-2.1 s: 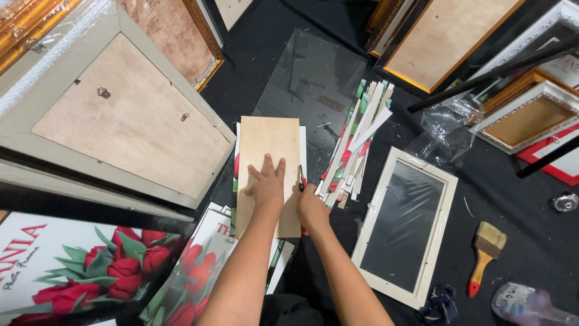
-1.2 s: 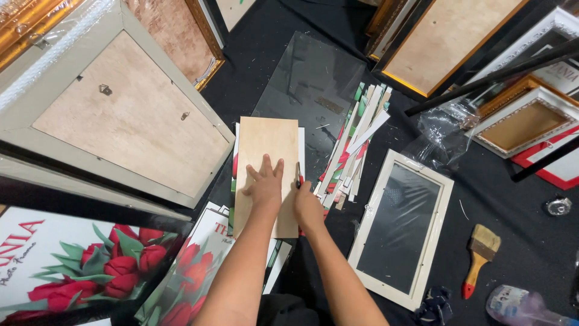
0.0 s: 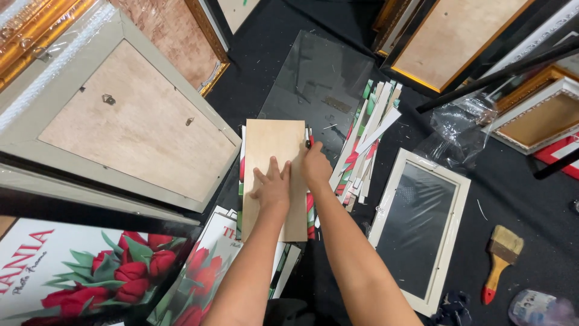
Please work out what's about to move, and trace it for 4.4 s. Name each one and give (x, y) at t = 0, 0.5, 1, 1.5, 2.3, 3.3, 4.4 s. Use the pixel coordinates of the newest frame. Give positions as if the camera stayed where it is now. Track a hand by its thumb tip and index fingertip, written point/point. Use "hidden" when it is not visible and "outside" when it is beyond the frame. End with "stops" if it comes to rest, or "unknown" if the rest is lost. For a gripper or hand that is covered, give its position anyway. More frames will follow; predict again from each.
red utility knife: (308, 143) (306, 165) (318, 190) (321, 161) (306, 145) (306, 145) (320, 155)
right hand: (308, 149)/(312, 153) (306, 174)/(306, 177) (310, 200)/(318, 205) (307, 174)/(321, 175) (305, 151)/(309, 155) (307, 152)/(309, 156) (309, 168)/(321, 169)

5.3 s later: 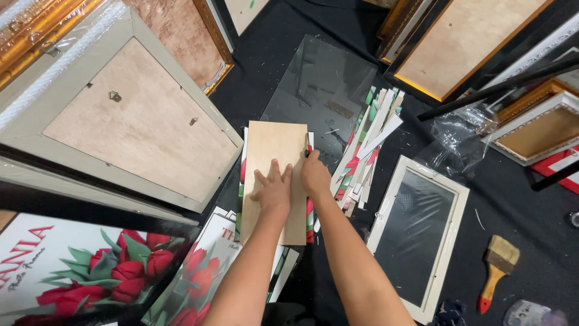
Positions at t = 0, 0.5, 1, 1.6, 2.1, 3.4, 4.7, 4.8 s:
red utility knife: (308, 151) (310, 144) (310, 172) (307, 160) (325, 156) (308, 195) (324, 175) (325, 175)
right hand: (308, 160)/(310, 162) (310, 152)/(313, 155) (311, 183)/(314, 186) (304, 170)/(307, 172) (311, 168)/(323, 167) (310, 210)/(308, 210) (312, 188)/(322, 189) (313, 188)/(322, 188)

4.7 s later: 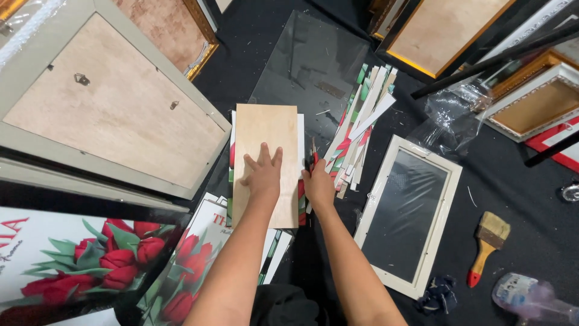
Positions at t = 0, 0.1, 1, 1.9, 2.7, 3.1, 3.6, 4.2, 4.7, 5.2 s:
red utility knife: (315, 158) (316, 157) (297, 142) (301, 157) (312, 135) (299, 126) (299, 174) (301, 213) (303, 237) (312, 148)
right hand: (303, 171)/(313, 171) (304, 170)/(313, 171) (295, 150)/(298, 155) (299, 166)/(305, 171) (303, 149)/(313, 150) (298, 135)/(302, 139) (301, 186)/(301, 189) (300, 227)/(304, 225) (299, 250)/(305, 253) (307, 156)/(310, 163)

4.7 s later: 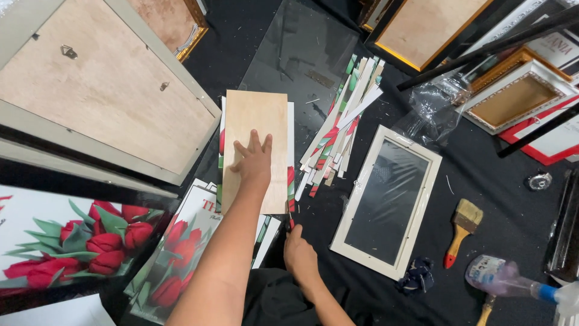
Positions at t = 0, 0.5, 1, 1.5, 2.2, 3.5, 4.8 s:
red utility knife: (291, 223) (301, 135) (287, 122) (303, 126) (299, 120) (288, 137) (288, 150)
right hand: (287, 236)/(292, 238) (296, 143)/(299, 150) (286, 129)/(289, 135) (287, 139)/(300, 141) (293, 129)/(298, 134) (288, 147)/(290, 152) (285, 159)/(289, 165)

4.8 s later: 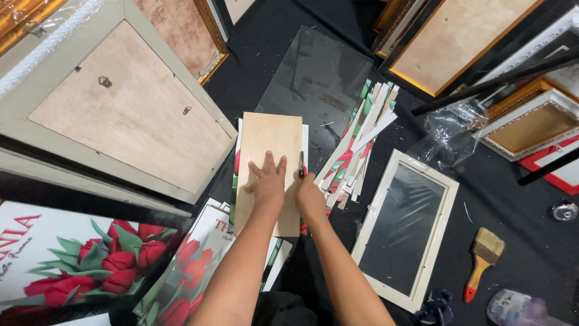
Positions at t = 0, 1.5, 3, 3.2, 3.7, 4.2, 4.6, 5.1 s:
red utility knife: (302, 171) (302, 223) (302, 225) (302, 229) (304, 256) (319, 240) (305, 208) (303, 227)
left hand: (269, 202)/(282, 159) (276, 223)/(278, 186) (276, 226)/(278, 186) (277, 226)/(278, 187) (276, 225)/(278, 186) stops
right hand: (299, 181)/(303, 186) (298, 236)/(300, 236) (298, 236)/(301, 238) (299, 242)/(302, 242) (300, 270)/(305, 272) (311, 253)/(318, 258) (302, 217)/(305, 226) (300, 237)/(303, 241)

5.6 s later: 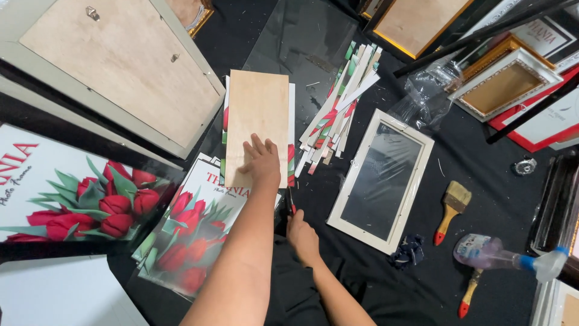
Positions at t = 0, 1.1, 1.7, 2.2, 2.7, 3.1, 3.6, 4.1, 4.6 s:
red utility knife: (293, 207) (291, 182) (293, 206) (308, 151) (310, 150) (290, 175) (296, 198) (295, 208) (295, 210)
tulip-print paper strip: (291, 135) (291, 135) (291, 135) (291, 135) (306, 138) stops
right hand: (288, 219)/(295, 223) (288, 192)/(291, 193) (288, 217)/(293, 220) (291, 163)/(306, 164) (304, 159)/(311, 164) (289, 189)/(292, 189) (291, 208)/(295, 211) (292, 219)/(296, 223) (291, 222)/(295, 224)

